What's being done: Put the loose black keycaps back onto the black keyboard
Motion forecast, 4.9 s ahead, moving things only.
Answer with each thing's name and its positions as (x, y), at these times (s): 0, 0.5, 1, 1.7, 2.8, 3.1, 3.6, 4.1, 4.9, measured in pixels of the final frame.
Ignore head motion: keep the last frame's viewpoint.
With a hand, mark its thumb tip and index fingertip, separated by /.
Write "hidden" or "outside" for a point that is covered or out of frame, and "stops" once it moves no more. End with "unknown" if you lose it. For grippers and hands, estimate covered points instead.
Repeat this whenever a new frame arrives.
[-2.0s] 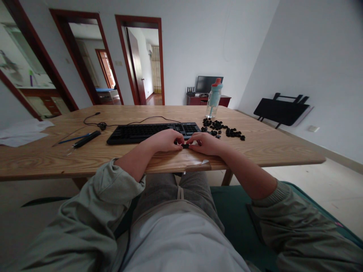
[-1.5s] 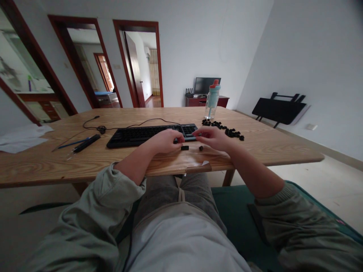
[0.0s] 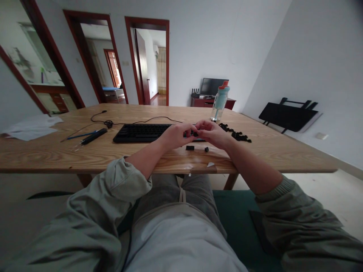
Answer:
black keycap: (195, 134) (194, 134) (193, 139) (181, 148) (185, 147) stops
left hand: (194, 138)/(196, 134) (192, 138)/(196, 134) (190, 141)/(195, 138) (177, 149)/(182, 149) (181, 147)/(185, 147) (181, 142)/(183, 142) (180, 144)/(181, 144) (180, 142)/(181, 142) (181, 140)/(182, 140)
right hand: (197, 134)/(197, 129) (197, 137)/(196, 130) (195, 140)/(194, 137) (201, 139)/(196, 138) (208, 150)/(206, 149) (206, 149)/(207, 149) (219, 129)/(218, 130) (255, 129)/(255, 132) (240, 127)/(240, 126)

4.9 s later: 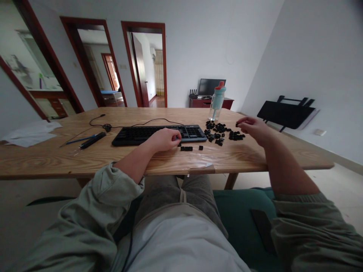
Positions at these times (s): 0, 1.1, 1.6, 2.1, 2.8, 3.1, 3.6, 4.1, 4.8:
black keycap: hidden (183, 134) (179, 144) (179, 144) (180, 143) stops
black keycap: (237, 125) (188, 134) (194, 130) (185, 136) (188, 135) (186, 138) (185, 142) stops
left hand: (179, 141)/(180, 141) (184, 138)/(187, 133) (174, 141)/(177, 138) (182, 139)/(186, 136) (178, 143)/(178, 144) stops
right hand: (237, 127)/(236, 125) (191, 135)/(189, 130) (194, 135)/(194, 132) (186, 138)/(186, 136) (189, 138)/(187, 136) (189, 140)/(186, 139) (188, 142)/(185, 143) stops

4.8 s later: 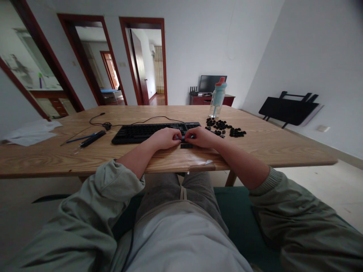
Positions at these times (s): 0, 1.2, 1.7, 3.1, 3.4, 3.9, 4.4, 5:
left hand: (180, 142)/(180, 140) (163, 121)/(166, 119) (163, 121)/(166, 119) (182, 123)/(182, 115) (182, 124)/(178, 119) (174, 127)/(167, 127) (177, 130)/(173, 126) (175, 132)/(175, 128)
right hand: (188, 140)/(185, 141) (246, 135)/(240, 133) (242, 133)/(243, 133) (184, 124)/(186, 120) (186, 122)/(190, 120) (190, 121)/(192, 119) (185, 124)/(184, 120) (184, 124)/(182, 120)

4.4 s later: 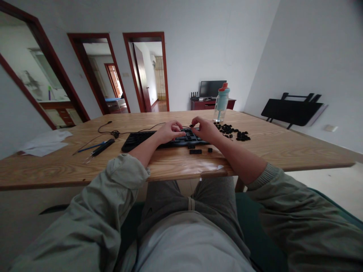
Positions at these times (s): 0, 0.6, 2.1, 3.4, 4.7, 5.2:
black keycap: (192, 126) (192, 126) (195, 128) (187, 132) (185, 146) (186, 147)
left hand: (186, 135)/(181, 131) (183, 138)/(183, 134) (181, 153)/(182, 153) (183, 139)/(186, 137) (186, 145)/(183, 147) (184, 137)/(181, 140)
right hand: (193, 129)/(191, 125) (193, 129)/(190, 125) (196, 130)/(196, 129) (189, 134)/(187, 134) (193, 131)/(191, 133) (238, 128)/(241, 128)

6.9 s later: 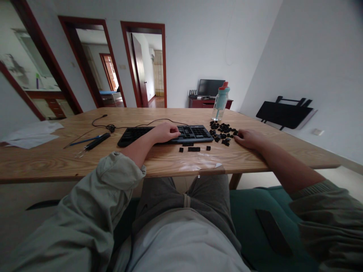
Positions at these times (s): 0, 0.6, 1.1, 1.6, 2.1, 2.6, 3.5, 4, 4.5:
handful of black keycaps: (239, 135) (238, 135) (200, 116) (199, 120) (200, 121) (197, 121) (196, 120) hidden hidden
left hand: (180, 134)/(177, 137) (180, 134)/(178, 137) (196, 127)/(194, 110) (197, 128)/(197, 116) (198, 130)/(197, 121) (193, 128)/(194, 122) (193, 127)/(193, 126) (190, 118)/(185, 119) (189, 120)/(183, 121)
right hand: (233, 137)/(238, 138) (233, 135)/(237, 140) (193, 107)/(199, 114) (190, 110)/(194, 118) (191, 112)/(195, 118) (189, 113)/(191, 119) (190, 115)/(193, 120) (190, 113)/(192, 114) (188, 116)/(187, 119)

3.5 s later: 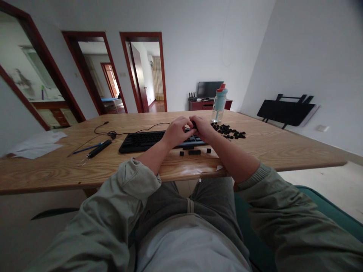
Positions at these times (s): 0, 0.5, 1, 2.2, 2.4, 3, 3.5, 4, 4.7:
black keycap: hidden (186, 120) (186, 122) (205, 151) stops
left hand: (193, 131)/(192, 129) (189, 122)/(184, 123) (189, 123)/(183, 125) (187, 128)/(184, 132) stops
right hand: (189, 119)/(192, 123) (188, 117)/(190, 118) (186, 120)/(186, 123) (204, 149)/(205, 150) (205, 150)/(206, 151) (205, 151)/(206, 151) (205, 147)/(204, 148) (208, 150)/(209, 151) (209, 149)/(209, 150)

